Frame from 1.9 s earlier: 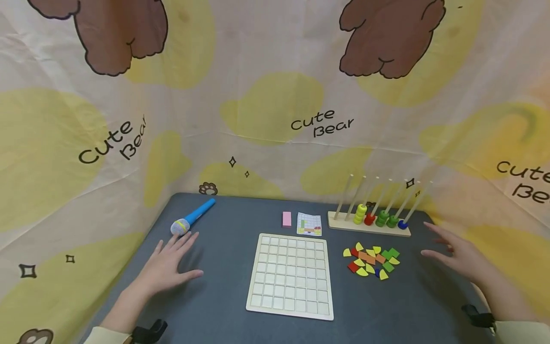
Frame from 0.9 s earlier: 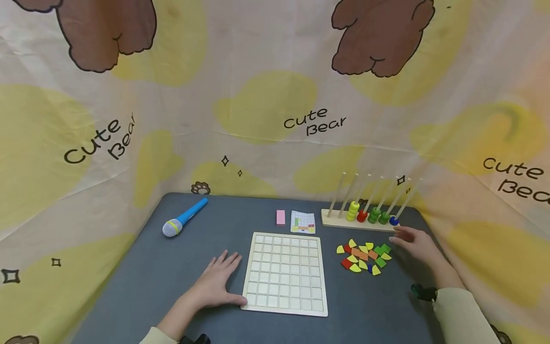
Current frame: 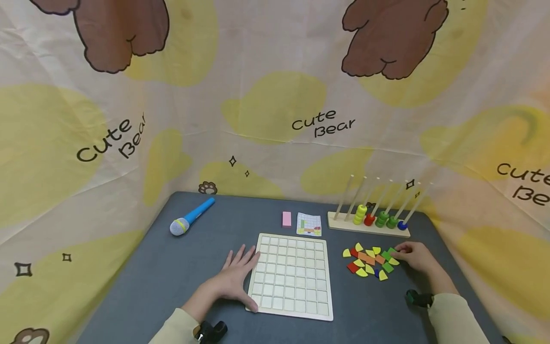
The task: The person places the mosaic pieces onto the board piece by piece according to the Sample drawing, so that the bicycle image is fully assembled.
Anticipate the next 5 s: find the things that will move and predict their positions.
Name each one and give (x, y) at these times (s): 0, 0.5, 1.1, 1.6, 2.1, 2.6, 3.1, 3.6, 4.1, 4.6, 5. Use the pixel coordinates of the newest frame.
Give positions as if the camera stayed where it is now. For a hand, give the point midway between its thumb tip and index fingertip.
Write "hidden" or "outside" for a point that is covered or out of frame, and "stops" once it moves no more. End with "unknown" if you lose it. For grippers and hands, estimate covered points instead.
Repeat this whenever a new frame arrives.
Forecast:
green square tile: (392, 251) (387, 242) (355, 239) (333, 240) (312, 242) (295, 243) (279, 249) (273, 253) stops
right hand: (392, 253) (385, 243) (355, 238) (332, 239) (311, 242) (293, 243) (277, 248) (271, 252) (269, 255) (275, 248) (289, 239)

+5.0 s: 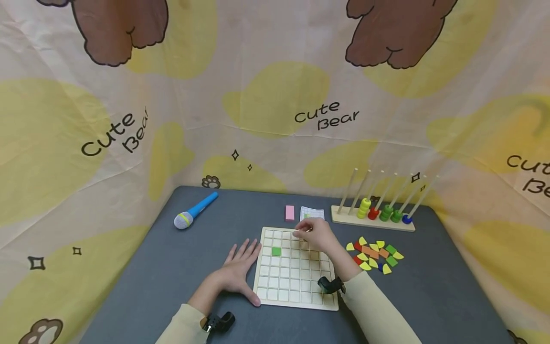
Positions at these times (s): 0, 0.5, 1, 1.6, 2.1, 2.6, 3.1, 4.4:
green square tile: (390, 249) (390, 249) (390, 249) (390, 249) (390, 249) (390, 249) (388, 248) (379, 232)
right hand: (291, 233) (312, 226) (333, 225) (354, 229) (374, 234) (390, 243) (389, 247) (377, 228)

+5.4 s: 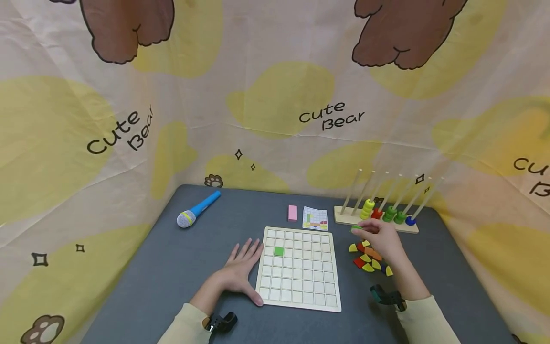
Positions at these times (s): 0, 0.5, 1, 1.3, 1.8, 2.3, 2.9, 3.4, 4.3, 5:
green square tile: (357, 226) (340, 227) (321, 236) (310, 239) (295, 247) (284, 255) (277, 260) stops
right hand: (351, 228) (335, 230) (319, 235) (309, 239) (293, 246) (282, 256) (275, 260) (275, 260) (290, 243) (317, 238)

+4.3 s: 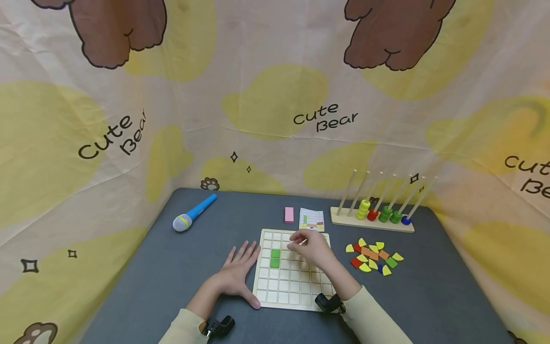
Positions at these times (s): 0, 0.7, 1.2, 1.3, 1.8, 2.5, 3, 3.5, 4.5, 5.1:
yellow quarter-circle tile: (349, 248) (349, 248) (349, 248) (349, 248) (349, 248) (349, 249) (347, 238) (338, 236) (308, 245) (291, 253)
right hand: (287, 244) (314, 239) (329, 240) (332, 239) (345, 245) (346, 250) (341, 239) (333, 238) (304, 246) (288, 251)

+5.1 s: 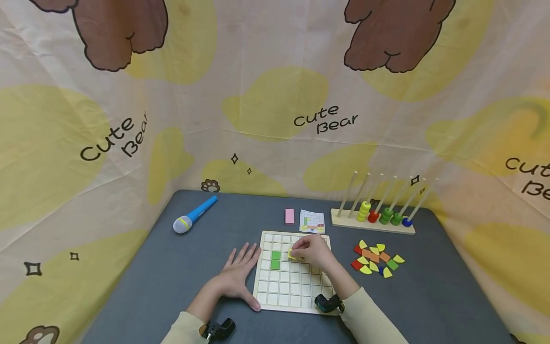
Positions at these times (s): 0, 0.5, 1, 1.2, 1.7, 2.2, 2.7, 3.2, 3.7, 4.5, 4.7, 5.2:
right hand: (289, 253) (283, 253) (281, 256) (282, 256) (289, 249) (303, 244) (321, 244) (341, 245) (360, 251) (390, 259) (392, 262) (391, 265)

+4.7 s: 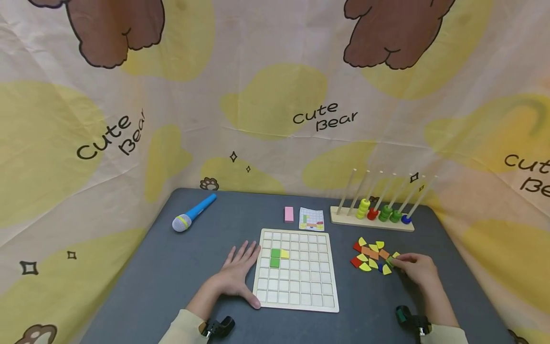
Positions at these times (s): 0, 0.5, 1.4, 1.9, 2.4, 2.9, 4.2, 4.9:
green square tile: (391, 261) (391, 260) (374, 246) (353, 247) (338, 249) (324, 252) (293, 263) (278, 272)
right hand: (392, 260) (390, 263) (370, 247) (351, 245) (337, 249) (323, 252) (291, 263) (276, 273)

